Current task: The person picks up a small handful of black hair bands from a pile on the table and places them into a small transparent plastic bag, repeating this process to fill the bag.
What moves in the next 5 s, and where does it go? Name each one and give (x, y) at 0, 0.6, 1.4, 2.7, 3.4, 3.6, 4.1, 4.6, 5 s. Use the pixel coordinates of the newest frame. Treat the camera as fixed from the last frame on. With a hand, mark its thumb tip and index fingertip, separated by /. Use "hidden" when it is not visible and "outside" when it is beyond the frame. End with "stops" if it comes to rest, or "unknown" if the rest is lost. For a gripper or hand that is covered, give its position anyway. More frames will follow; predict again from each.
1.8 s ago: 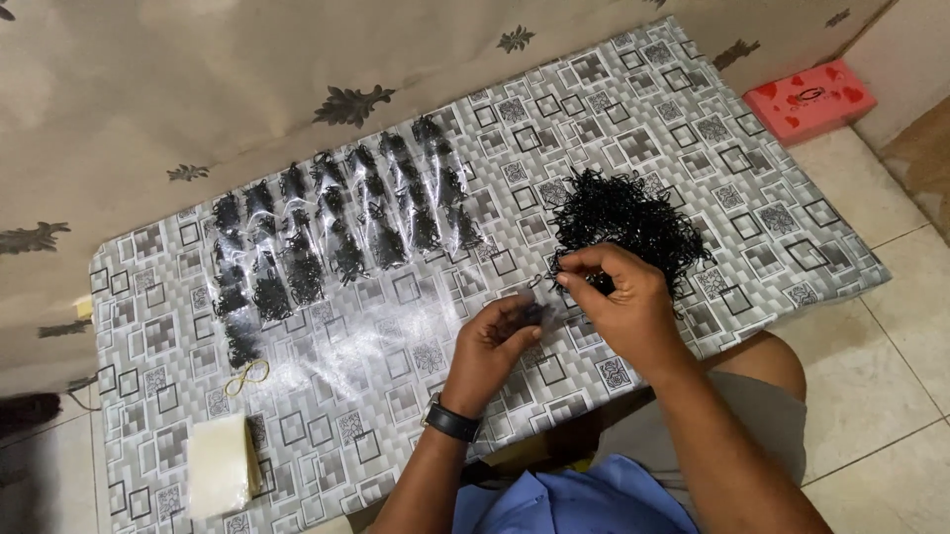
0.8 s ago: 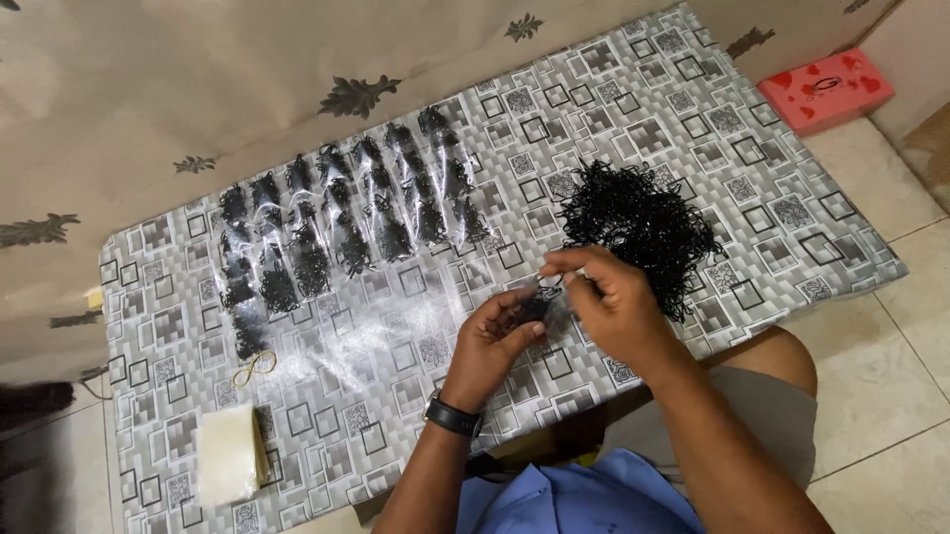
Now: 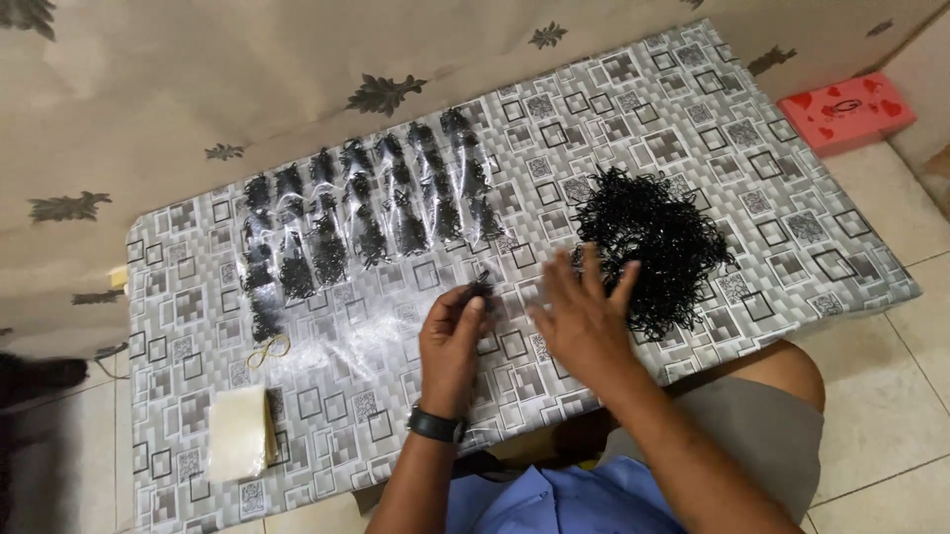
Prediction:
small clear plastic bag of black hair bands: (475, 291) (287, 314) (295, 311) stops
small clear plastic bag: hidden hidden hidden (228, 427) (308, 382) (440, 334) (504, 318) (523, 325) (526, 328)
left hand: (475, 301)/(472, 287) (303, 309)/(262, 295) (346, 367)/(325, 343) (227, 442)/(227, 430) (331, 383)/(310, 365) (442, 338)/(434, 326) (486, 313)/(488, 310) (524, 328)/(513, 307) (510, 315)/(512, 314)
right hand: (532, 309)/(542, 272) (553, 295)/(573, 260) (591, 310)/(636, 244) (613, 238)/(609, 215) (577, 255)/(582, 239) (534, 302)/(530, 272) (523, 322)/(529, 292) (537, 315)/(524, 302) (540, 319)/(541, 307)

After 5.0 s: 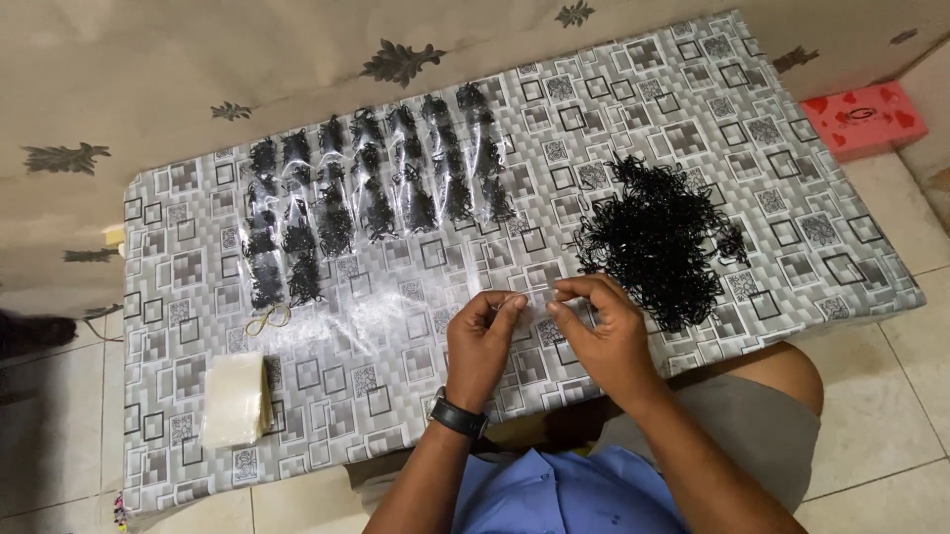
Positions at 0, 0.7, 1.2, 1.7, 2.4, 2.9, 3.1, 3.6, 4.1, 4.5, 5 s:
small clear plastic bag: (537, 310) (522, 318) (535, 311) (540, 308) (486, 271) (485, 269) (480, 269) (476, 267) (474, 268) (482, 272) (504, 280)
pinch of black hair bands: hidden hidden hidden hidden hidden hidden hidden hidden hidden (629, 249) (546, 259)
left hand: (522, 296)/(523, 296) (512, 311)/(503, 265) (515, 303)/(526, 273) (554, 322)/(546, 269) (505, 284)/(476, 243) (502, 282)/(476, 244) (496, 280)/(465, 243) (489, 276)/(461, 243) (488, 276)/(460, 243) (503, 285)/(475, 246) (525, 296)/(501, 254)
right hand: (552, 302)/(555, 290) (547, 312)/(534, 304) (553, 309)/(535, 303) (558, 310)/(540, 287) (649, 243)/(644, 234) (671, 253)/(701, 230) (668, 254)/(673, 238) (572, 242)/(561, 229) (540, 274)/(533, 262) (631, 255)/(632, 242) (559, 263)/(551, 255)

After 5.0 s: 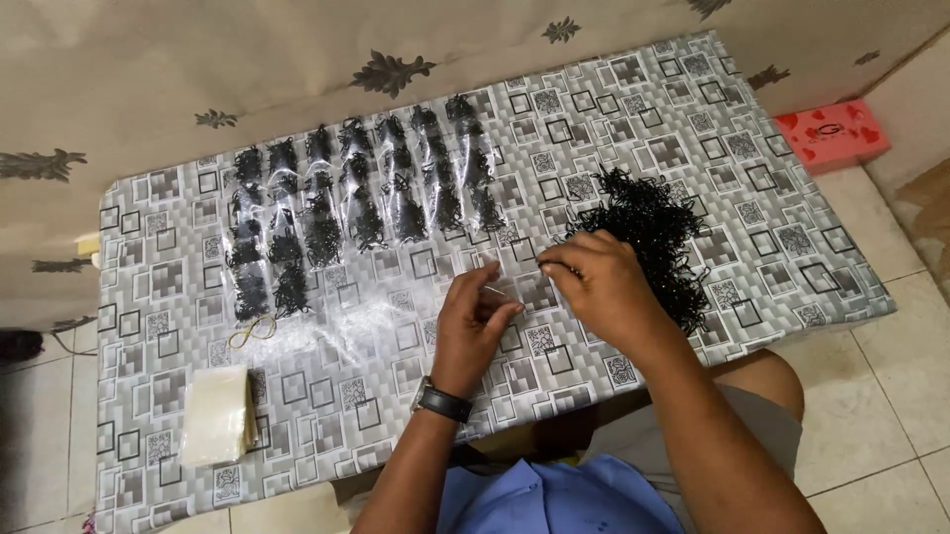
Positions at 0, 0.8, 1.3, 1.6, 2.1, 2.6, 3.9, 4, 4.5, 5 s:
pinch of black hair bands: (540, 268) (527, 267) (490, 291) (495, 290) (493, 292) (495, 292) hidden hidden hidden hidden
pinch of black hair bands: hidden hidden hidden hidden hidden (661, 289) (534, 254) (526, 252) hidden hidden
right hand: (553, 272)/(545, 265) (551, 262)/(531, 251) (572, 281)/(571, 257) (623, 272)/(626, 260) (619, 251)/(615, 240) (662, 302)/(663, 278) (530, 268)/(524, 249) (528, 266)/(521, 248) (548, 253)/(531, 241) (556, 278)/(555, 249)

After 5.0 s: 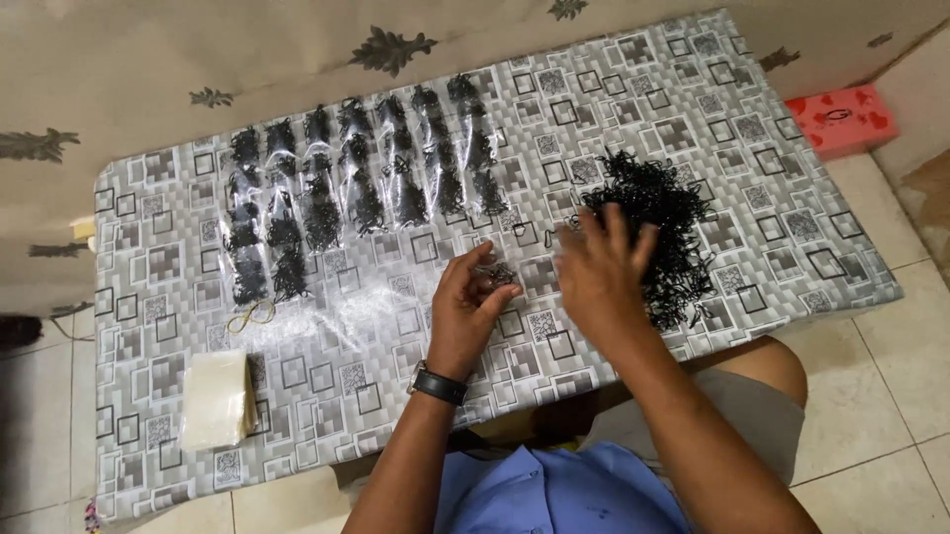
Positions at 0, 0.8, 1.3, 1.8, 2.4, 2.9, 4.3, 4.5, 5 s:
right hand: (558, 264)/(557, 235) (619, 231)/(617, 219) (536, 270)/(527, 257) (632, 220)/(625, 209) (659, 271)/(661, 249) (689, 298)/(702, 268) (538, 258)/(531, 244) (539, 252)/(528, 237) (538, 247)/(526, 231)

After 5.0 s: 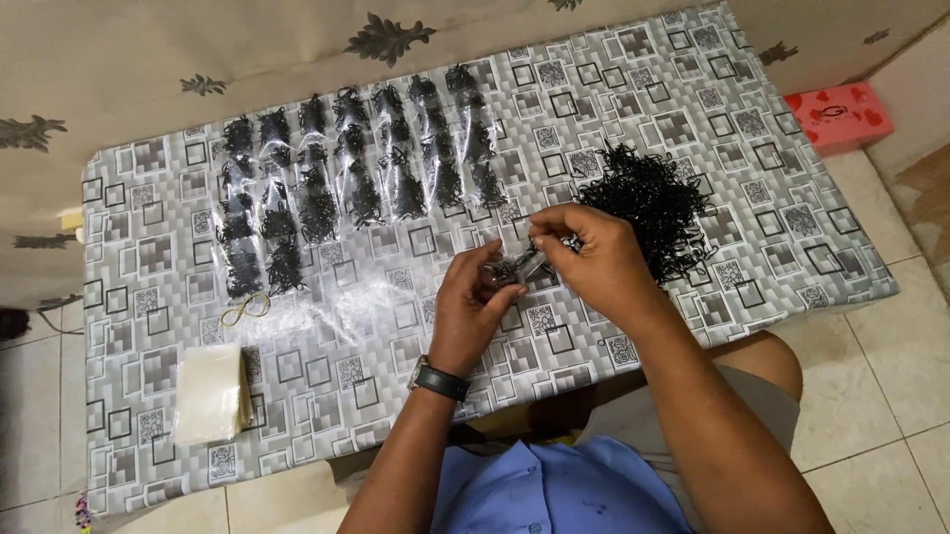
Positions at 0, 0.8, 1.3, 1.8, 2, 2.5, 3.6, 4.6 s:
small clear plastic bag: (509, 270) (494, 260) (487, 260) (508, 270) (511, 272) (508, 272) (508, 281) (519, 282)
pinch of black hair bands: hidden hidden (587, 226) (564, 228) (530, 251) (518, 262) hidden hidden
pinch of black hair bands: hidden hidden hidden hidden hidden hidden (559, 235) (522, 272)
left hand: (527, 289)/(498, 241) (512, 279)/(478, 234) (505, 279)/(470, 237) (527, 291)/(498, 243) (528, 292)/(499, 244) (528, 292)/(498, 241) (522, 297)/(512, 263) (525, 301)/(518, 263)
right hand: (539, 241)/(527, 225) (552, 265)/(585, 211) (596, 232)/(594, 224) (570, 242)/(571, 225) (538, 255)/(532, 241) (536, 250)/(523, 246) (574, 246)/(570, 236) (549, 263)/(515, 248)

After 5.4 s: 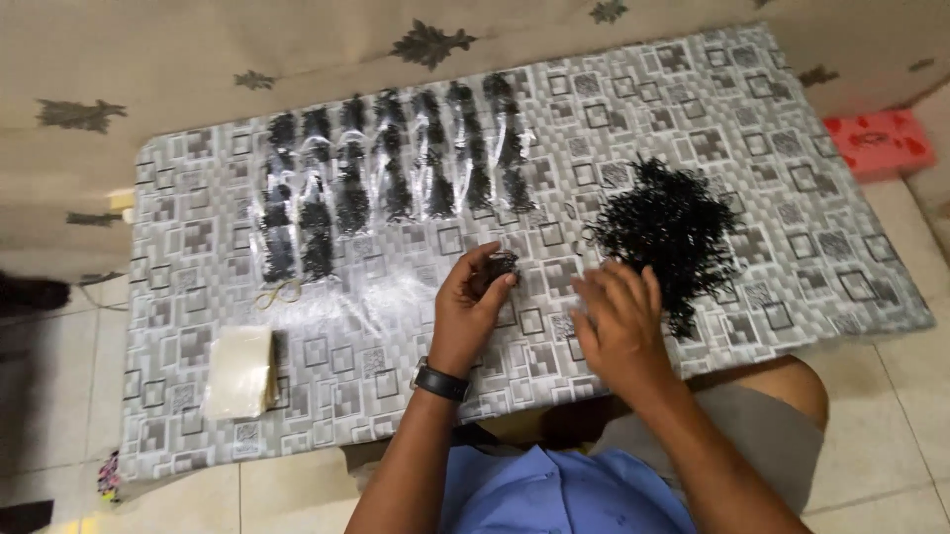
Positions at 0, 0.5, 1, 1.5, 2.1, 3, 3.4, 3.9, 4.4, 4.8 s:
small clear plastic bag: (496, 268) (349, 246) stops
empty clear plastic bag: hidden hidden hidden hidden (240, 355) (222, 355) (397, 322) (452, 306) (455, 304) (502, 304)
left hand: (509, 277)/(490, 242) (367, 253)/(313, 221) (428, 297)/(398, 264) (352, 331)/(324, 310) (250, 367)/(245, 361) (216, 356)/(214, 349) (397, 328)/(391, 309) (457, 310)/(451, 292) (462, 310)/(452, 289) (495, 302)/(487, 287)
right hand: (574, 309)/(576, 282) (560, 321)/(562, 295) (554, 309)/(563, 278) (588, 245)/(600, 215) (616, 226)/(623, 201) (589, 213)/(602, 183) (650, 236)/(657, 213) (630, 217)/(639, 194) (588, 221)/(601, 201) (533, 303)/(528, 280)

